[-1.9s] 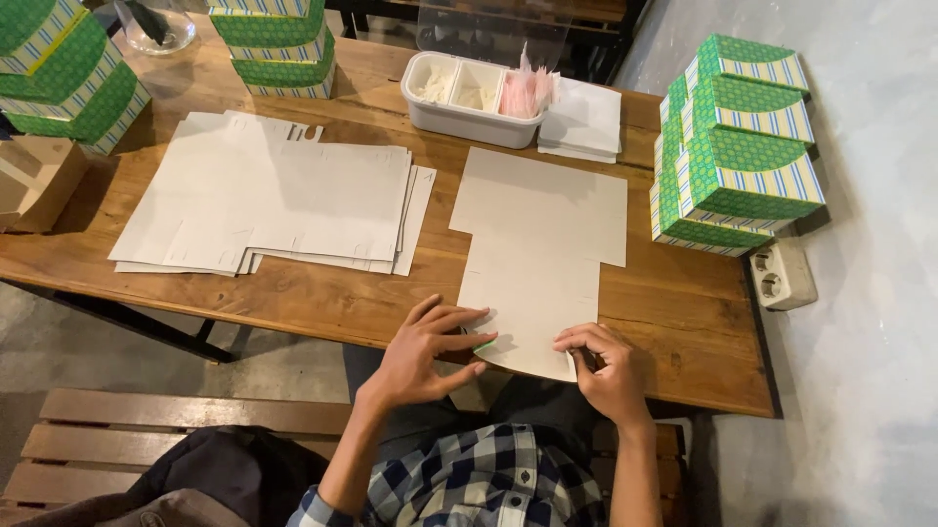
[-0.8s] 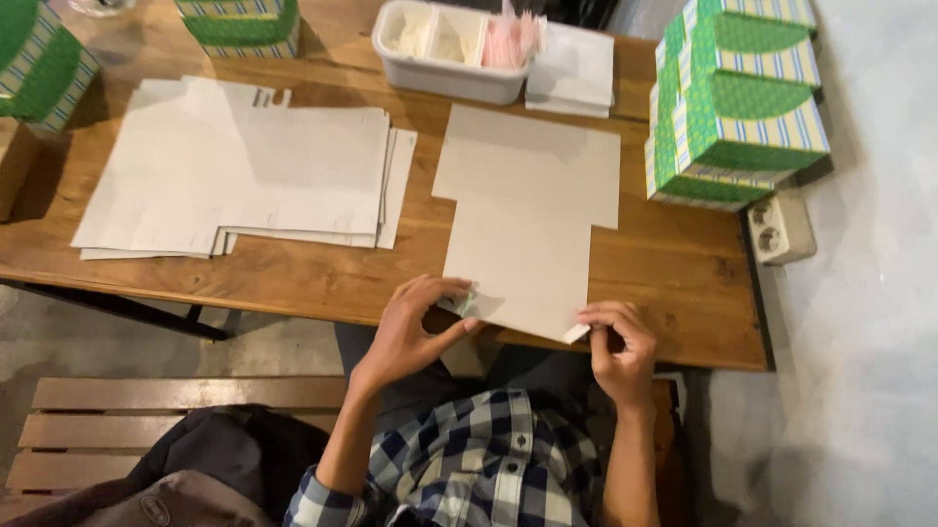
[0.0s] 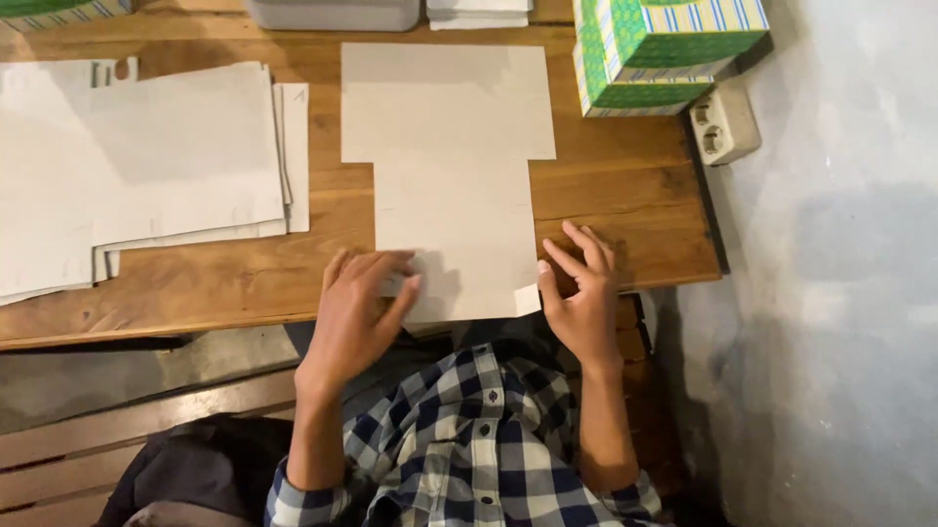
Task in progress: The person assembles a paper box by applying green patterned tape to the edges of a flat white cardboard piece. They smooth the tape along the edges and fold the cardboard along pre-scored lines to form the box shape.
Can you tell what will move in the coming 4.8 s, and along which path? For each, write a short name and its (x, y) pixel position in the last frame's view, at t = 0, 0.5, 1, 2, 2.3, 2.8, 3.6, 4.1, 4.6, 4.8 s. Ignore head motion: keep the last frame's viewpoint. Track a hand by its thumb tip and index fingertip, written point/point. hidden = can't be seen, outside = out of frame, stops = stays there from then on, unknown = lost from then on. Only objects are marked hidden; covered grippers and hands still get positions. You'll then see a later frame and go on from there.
left hand: (421, 283)/(415, 279) (493, 290)/(504, 242) (494, 292)/(507, 245) (491, 285)/(495, 228) (499, 279)/(495, 228) (501, 283)/(494, 235) (503, 281)/(496, 229) stops
right hand: (542, 264)/(542, 243) (541, 247)/(536, 238) (524, 255)/(508, 242) (505, 281)/(507, 236) (507, 282)/(505, 239) (507, 276)/(505, 242) (508, 259)/(527, 249) (498, 218)/(522, 221) (498, 237)/(528, 224) (501, 256)/(534, 232)

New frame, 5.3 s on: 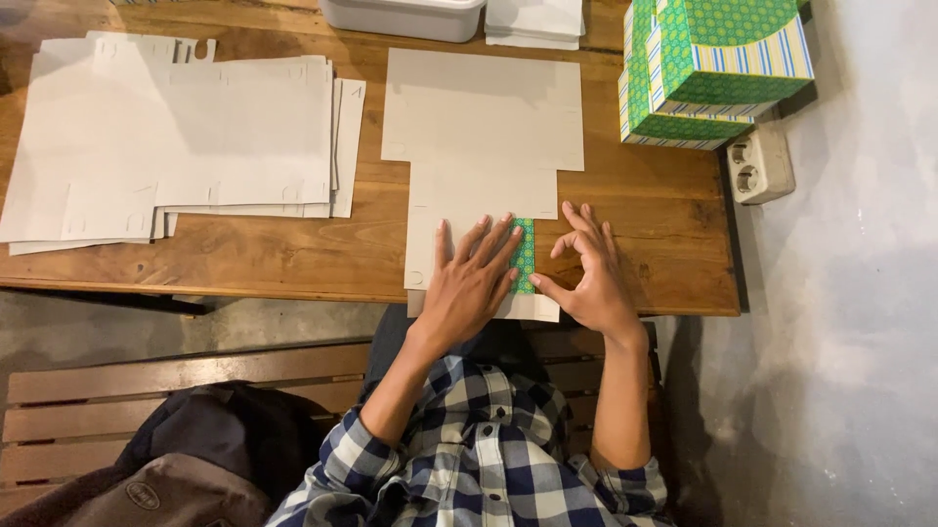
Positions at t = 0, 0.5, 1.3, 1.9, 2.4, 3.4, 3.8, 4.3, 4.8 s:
right hand: (527, 280)/(555, 261) (533, 301)/(539, 251) (521, 227)/(534, 219) (520, 229)/(525, 206) (521, 267)/(527, 231) (520, 215)/(546, 183) (520, 261)/(543, 220) (520, 239)/(549, 204) (520, 219)/(551, 186)

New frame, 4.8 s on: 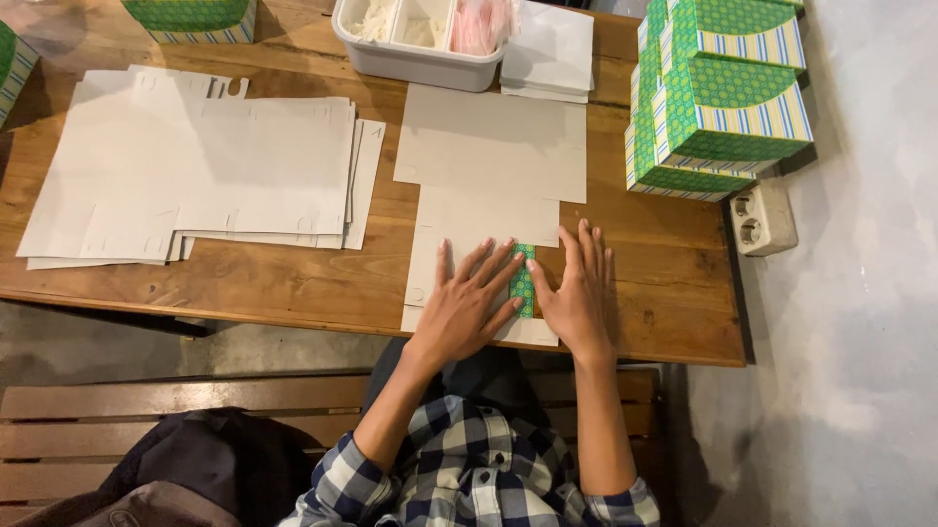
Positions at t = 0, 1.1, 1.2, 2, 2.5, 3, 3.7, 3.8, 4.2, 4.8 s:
flat white cardboard box blank with green patterned underside: (490, 205) (491, 200) (493, 200) (474, 275) (513, 251) (537, 215) (534, 208) stops
left hand: (521, 302)/(524, 256) (524, 299)/(526, 252) (526, 296)/(528, 252) (517, 415)/(520, 347) (550, 377)/(555, 319) (575, 319)/(576, 267) (570, 306)/(571, 261) (571, 308)/(573, 262) (510, 261)/(520, 246) (497, 312)/(457, 265)
right hand: (526, 262)/(557, 232) (527, 272)/(558, 240) (529, 266)/(563, 232) (581, 378)/(599, 318) (589, 324)/(599, 275) (582, 294)/(598, 253) (576, 286)/(597, 244) (577, 279)/(605, 234) (542, 296)/(547, 248) (509, 297)/(529, 253)

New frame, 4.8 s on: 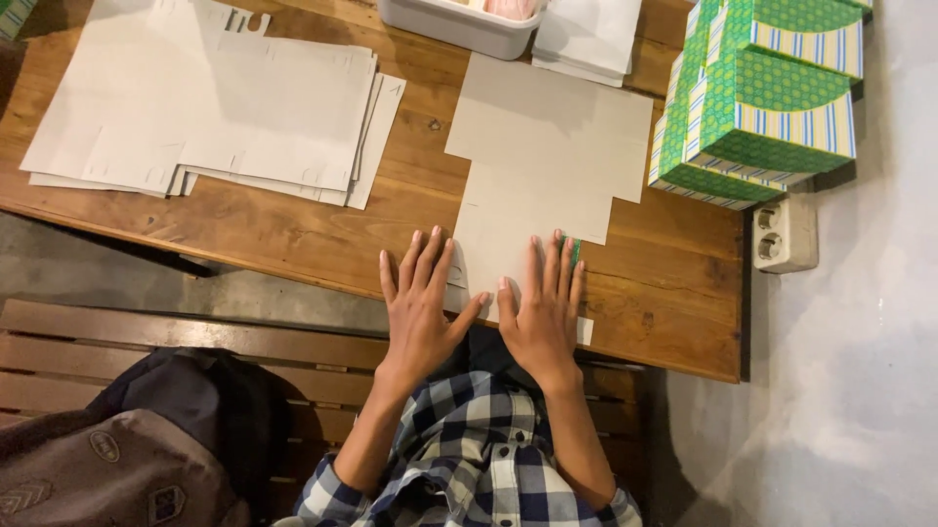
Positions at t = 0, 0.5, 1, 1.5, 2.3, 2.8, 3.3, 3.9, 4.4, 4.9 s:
left hand: (488, 295)/(454, 241) (490, 295)/(456, 241) (490, 294)/(459, 239) (489, 295)/(466, 239) (491, 296)/(495, 257) (488, 230)/(494, 190) (482, 259)/(487, 192) (473, 294)/(487, 206) (479, 256)/(482, 198) (482, 214)/(473, 189)
right hand: (503, 281)/(530, 239) (504, 280)/(510, 240) (502, 281)/(499, 243) (501, 280)/(499, 243) (503, 280)/(501, 241) (498, 279)/(498, 242) (491, 280)/(501, 244) (494, 289)/(483, 254) (487, 289)/(485, 255) (485, 288)/(484, 256)

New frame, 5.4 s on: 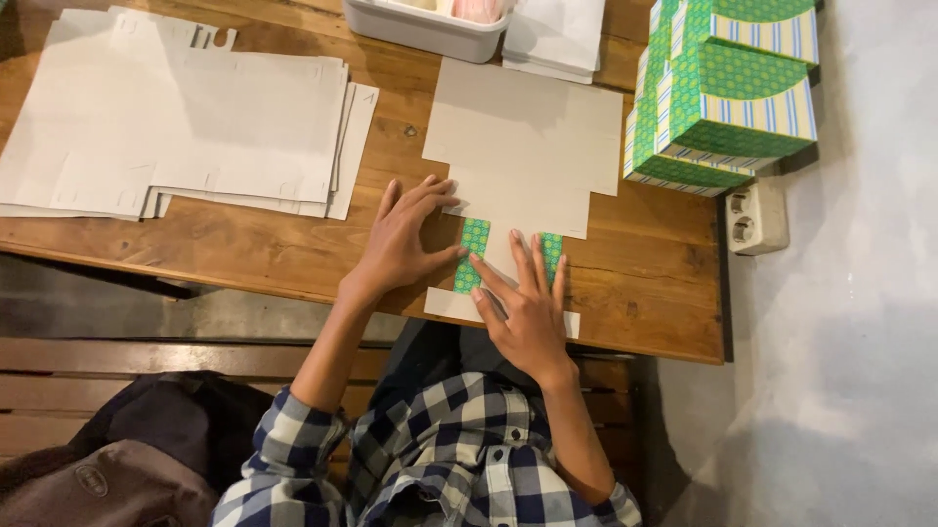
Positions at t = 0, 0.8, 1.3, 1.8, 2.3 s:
left hand: (464, 254)/(459, 204) (469, 243)/(455, 185) (472, 219)/(451, 166) (461, 285)/(442, 225) (465, 246)/(446, 186)

